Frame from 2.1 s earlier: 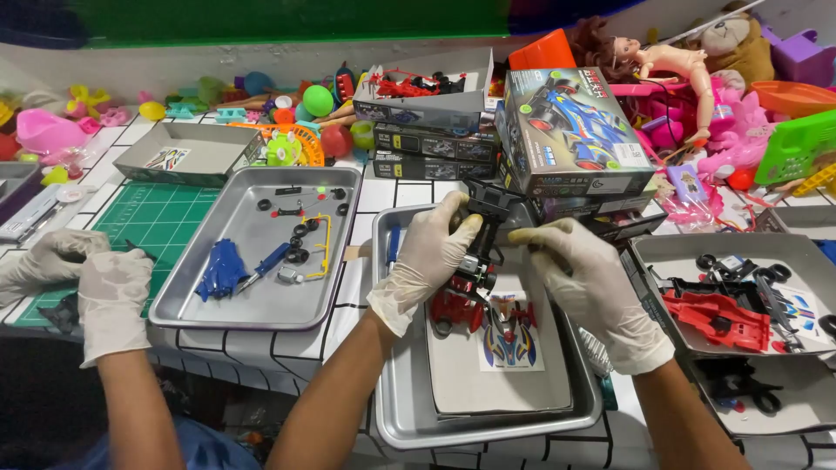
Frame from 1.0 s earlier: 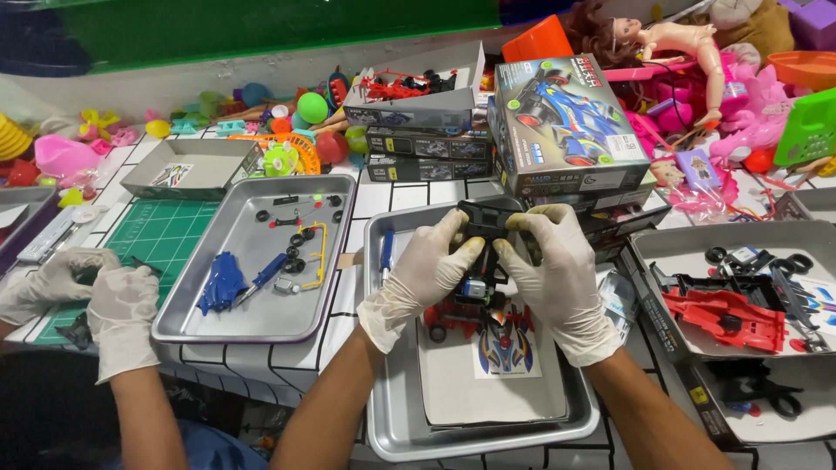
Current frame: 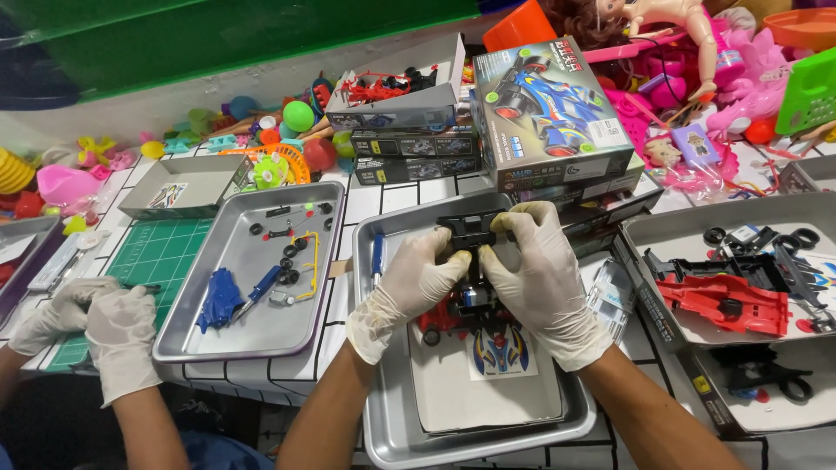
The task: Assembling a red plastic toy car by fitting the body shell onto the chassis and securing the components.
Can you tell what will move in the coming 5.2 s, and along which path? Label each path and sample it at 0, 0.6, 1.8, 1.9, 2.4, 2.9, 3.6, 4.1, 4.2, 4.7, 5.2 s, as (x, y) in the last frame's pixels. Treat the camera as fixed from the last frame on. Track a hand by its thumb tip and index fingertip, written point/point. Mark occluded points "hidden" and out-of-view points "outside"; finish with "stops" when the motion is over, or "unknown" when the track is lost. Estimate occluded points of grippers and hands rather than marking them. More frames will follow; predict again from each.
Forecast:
black toy car chassis: (472, 261) (448, 236) (429, 229) (425, 225) (415, 218) (416, 218) (412, 223) (428, 230) (430, 231) (433, 235) (436, 236)
left hand: (470, 257)/(463, 259) (430, 228)/(431, 210) (413, 209)/(410, 208) (411, 209)/(408, 196) (395, 198)/(390, 182) (397, 203)/(393, 185) (394, 200)/(404, 182) (407, 209)/(415, 190) (408, 211)/(410, 190) (413, 215)/(418, 192) (419, 218)/(419, 194)
right hand: (489, 249)/(496, 226) (491, 250)/(492, 223) (563, 343)/(555, 327) (538, 345)/(532, 336) (484, 236)/(486, 242) (485, 245)/(489, 252) (493, 252)/(479, 234) (482, 194)/(470, 193) (484, 197)/(472, 196) (486, 204)/(476, 203) (486, 204)/(475, 208)

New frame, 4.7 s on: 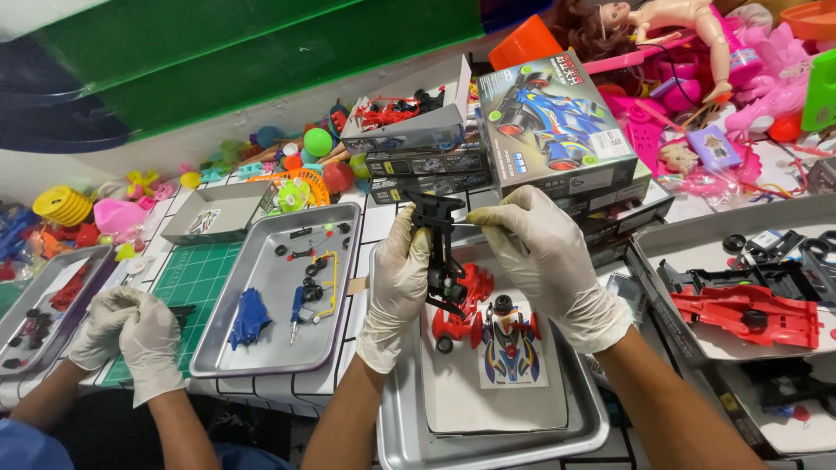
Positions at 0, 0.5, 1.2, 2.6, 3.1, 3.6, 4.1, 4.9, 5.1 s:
black toy car chassis: (440, 251) (443, 252) (442, 251) (458, 247) (457, 248) (456, 248) (436, 241) (426, 239) (437, 240)
thin metal axle: (461, 222) (461, 222) (461, 226) hidden hidden hidden (462, 245) (470, 230) (472, 227)
small black wheel: (503, 304) (503, 304) (503, 304) (503, 304) (503, 304) (503, 304) (503, 304) (476, 266) (485, 237)
left hand: (420, 232)/(424, 211) (426, 235)/(426, 212) (426, 233)/(427, 210) (443, 242)/(437, 218) (445, 242)/(436, 218) (442, 241)/(434, 218) (421, 233)/(416, 210) (417, 216)/(406, 197) (432, 223)/(421, 201)
right hand: (486, 220)/(475, 220) (485, 221)/(474, 224) (486, 222)/(477, 227) (486, 231)/(484, 225) (482, 230)/(484, 231) (487, 230)/(486, 222) (489, 237)/(480, 227) (478, 279)/(465, 266) (497, 235)/(479, 222)

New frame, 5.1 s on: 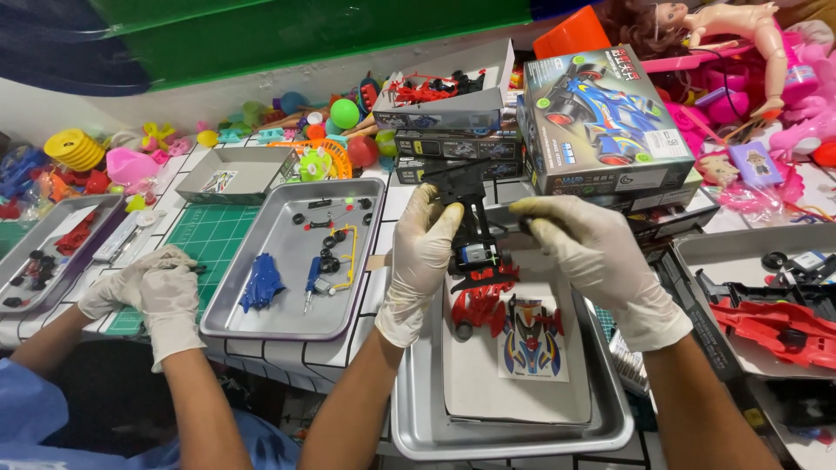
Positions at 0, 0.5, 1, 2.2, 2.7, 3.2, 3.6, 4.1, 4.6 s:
black toy car chassis: (472, 222) (488, 233) (491, 236) (492, 244) (494, 248) (501, 258) (502, 266) stops
small black wheel: (526, 223) (534, 202) (530, 203) (529, 230) (530, 235) hidden hidden hidden hidden
left hand: (469, 204)/(460, 181) (475, 222)/(467, 202) (477, 225)/(467, 201) (481, 225)/(482, 196) (486, 226)/(483, 192) (494, 239)/(478, 177) (502, 248)/(486, 177) (506, 248)/(492, 176) (504, 247)/(494, 176)
right hand: (538, 223)/(519, 208) (532, 208)/(535, 179) (526, 206)/(530, 184) (519, 239)/(525, 217) (524, 239)/(530, 225) (527, 273)/(502, 205) (516, 296)/(492, 215) (501, 289)/(487, 205) (505, 287)/(487, 223)

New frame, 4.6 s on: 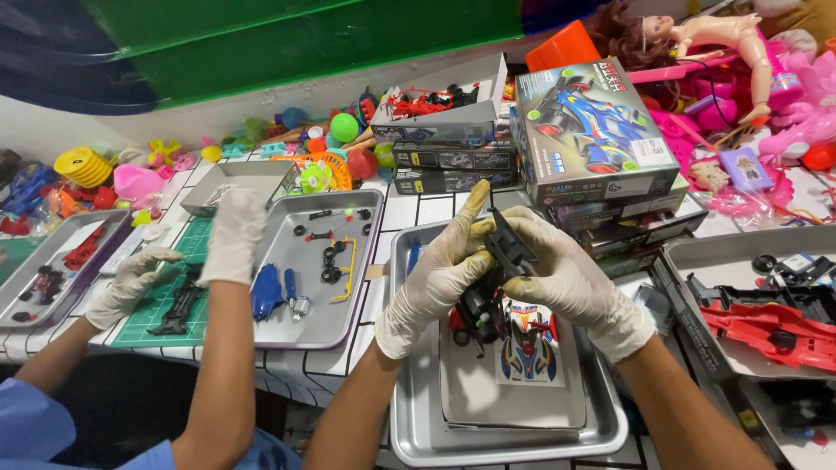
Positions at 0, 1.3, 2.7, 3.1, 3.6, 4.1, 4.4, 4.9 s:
black toy car chassis: (494, 277) (425, 213) (463, 244) (476, 250) stops
small black wheel: hidden (432, 179) (480, 200) hidden hidden hidden hidden hidden
small black wheel: (461, 337) (477, 337) (502, 226) (497, 230) (492, 225) hidden hidden hidden
red car body shell: (462, 320) (498, 286) (513, 305) stops
left hand: (495, 254)/(484, 186) (408, 205)/(394, 194) (461, 219)/(473, 209) (489, 236)/(488, 220) (480, 229)/(479, 218) (482, 230)/(479, 221) (478, 229)/(477, 222) (482, 235)/(480, 224)
right hand: (495, 292)/(478, 231) (480, 348)/(462, 331) (509, 235)/(501, 219) (502, 238)/(496, 222) (499, 240)/(495, 216) stops

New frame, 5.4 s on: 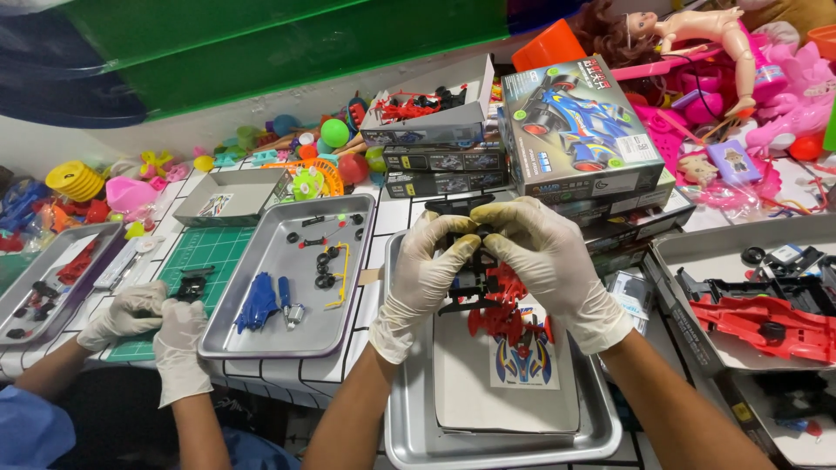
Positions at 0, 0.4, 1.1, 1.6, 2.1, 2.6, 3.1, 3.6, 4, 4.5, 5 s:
black toy car chassis: (466, 257) (469, 259) (473, 262) (471, 253) (472, 253) (471, 253) (468, 248) (467, 243) (474, 244) (481, 247) (448, 235)
small black wheel: (482, 232) hidden hidden (479, 228) (480, 231) hidden hidden hidden hidden hidden (499, 223)
left hand: (474, 239)/(470, 230) (475, 240)/(471, 228) (468, 236)/(474, 228) (468, 232)/(468, 225) (468, 236)/(469, 229) (470, 238)/(468, 232) (457, 233)/(469, 221) (459, 230)/(400, 169) (478, 237)/(458, 186) (488, 256)/(465, 186) (467, 229)/(407, 177)
right hand: (481, 236)/(477, 212) (483, 235)/(475, 218) (476, 244)/(470, 218) (488, 228)/(483, 210) (484, 227)/(481, 220) (486, 228)/(478, 216) (487, 224)/(481, 203) (495, 221)/(492, 199) (488, 223)/(491, 202) (486, 226)/(488, 204) (476, 238)/(480, 203)

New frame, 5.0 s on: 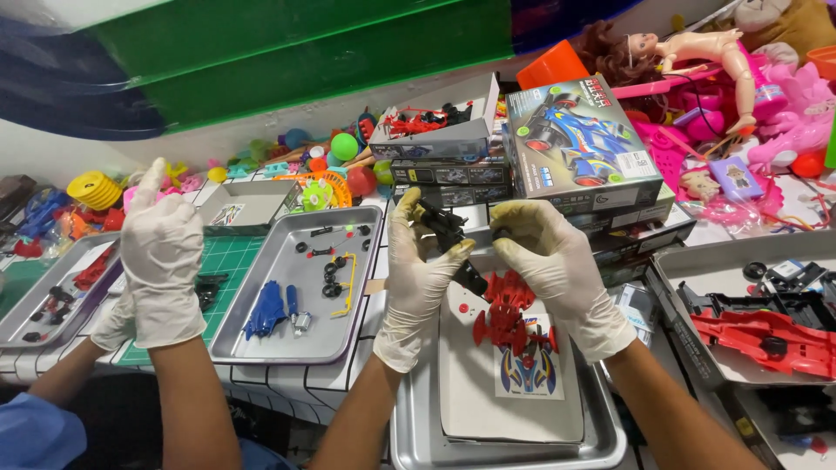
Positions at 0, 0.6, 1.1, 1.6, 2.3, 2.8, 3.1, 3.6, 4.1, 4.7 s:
black toy car chassis: (452, 245) (457, 242) (459, 244) (460, 247) (463, 246) (464, 249) (464, 256) stops
left hand: (470, 240)/(413, 189) (478, 245)/(430, 207) (478, 244)/(429, 207) (459, 229)/(427, 203) (462, 231)/(435, 208) (458, 234)/(442, 200) (458, 235)/(446, 201) (465, 235)/(462, 209) (460, 234)/(463, 212) (453, 233)/(445, 198)
right hand: (479, 249)/(483, 215) (478, 251)/(482, 223) (481, 249)/(487, 224) (485, 244)/(491, 217) (488, 241)/(494, 215) (477, 258)/(485, 232) (465, 271)/(472, 244) (468, 272)/(477, 255) (466, 273)/(474, 257) (449, 274)/(464, 216)

